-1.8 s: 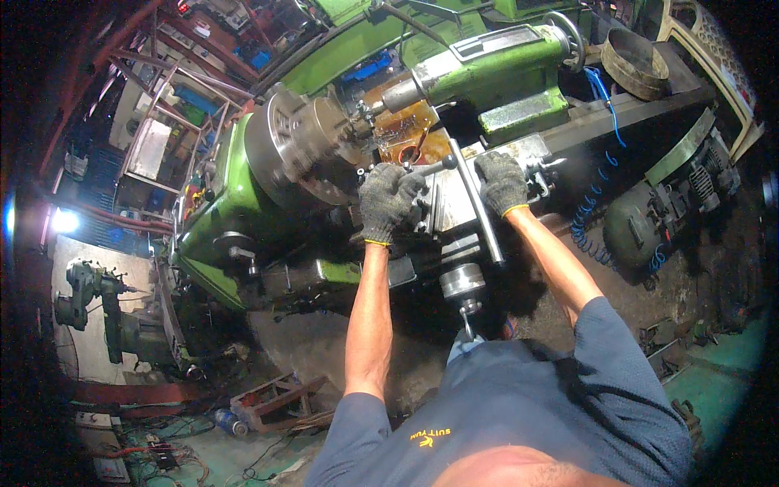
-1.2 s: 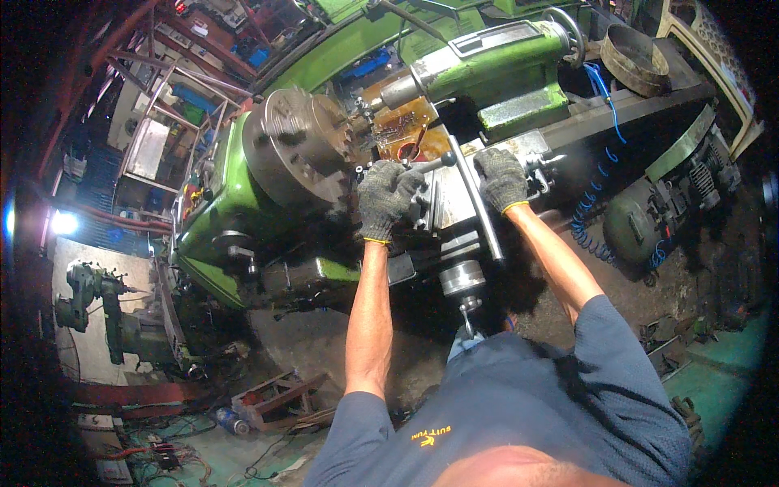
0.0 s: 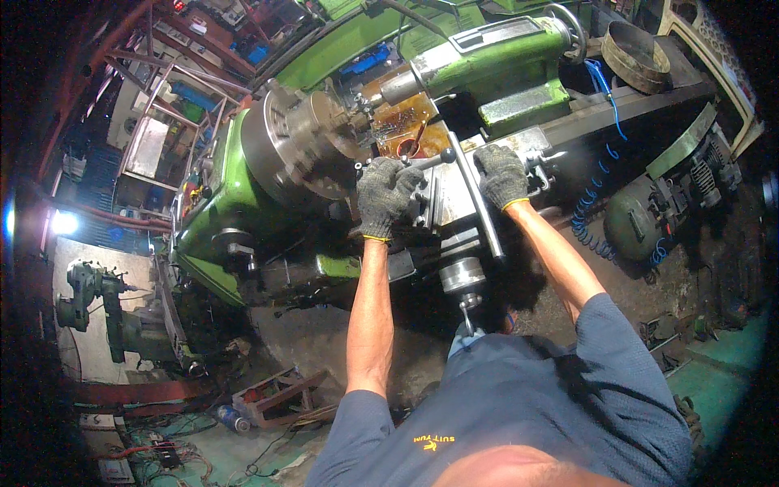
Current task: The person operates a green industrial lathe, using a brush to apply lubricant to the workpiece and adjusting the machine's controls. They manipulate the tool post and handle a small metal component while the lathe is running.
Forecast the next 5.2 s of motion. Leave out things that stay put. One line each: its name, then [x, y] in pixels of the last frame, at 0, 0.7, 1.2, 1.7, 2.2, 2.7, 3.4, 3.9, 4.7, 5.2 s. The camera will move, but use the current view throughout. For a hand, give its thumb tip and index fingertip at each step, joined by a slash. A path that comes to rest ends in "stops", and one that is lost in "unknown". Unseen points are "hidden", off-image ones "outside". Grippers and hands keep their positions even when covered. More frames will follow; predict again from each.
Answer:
left hand: [414, 171]/[405, 172] [416, 169]/[405, 173] [415, 170]/[405, 173] [417, 170]/[406, 175] [420, 170]/[406, 173] [425, 173]/[409, 171] [433, 178]/[421, 169] [431, 183]/[420, 169] stops
right hand: [486, 166]/[482, 161] [486, 166]/[483, 161] [487, 166]/[483, 162] [486, 167]/[483, 161] [486, 165]/[483, 160] [487, 163]/[483, 156] [504, 166]/[498, 157] [511, 169]/[504, 157] stops

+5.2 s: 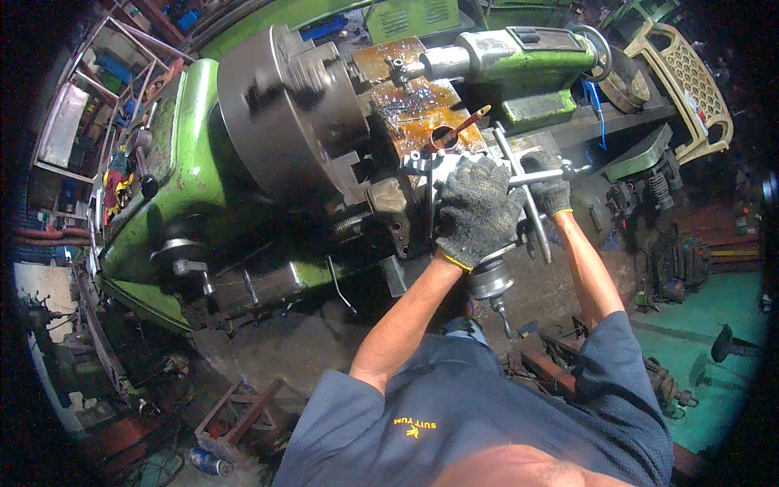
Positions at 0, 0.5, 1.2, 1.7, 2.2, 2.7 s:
left hand: [521, 197]/[504, 174] [519, 197]/[503, 174] [519, 197]/[503, 175] [510, 191]/[495, 177] [478, 197]/[472, 176] [486, 190]/[478, 181]
right hand: [532, 174]/[527, 160] [531, 174]/[526, 159] [532, 176]/[527, 162] [527, 171]/[523, 160] [565, 166]/[564, 155] [601, 71]/[606, 64]

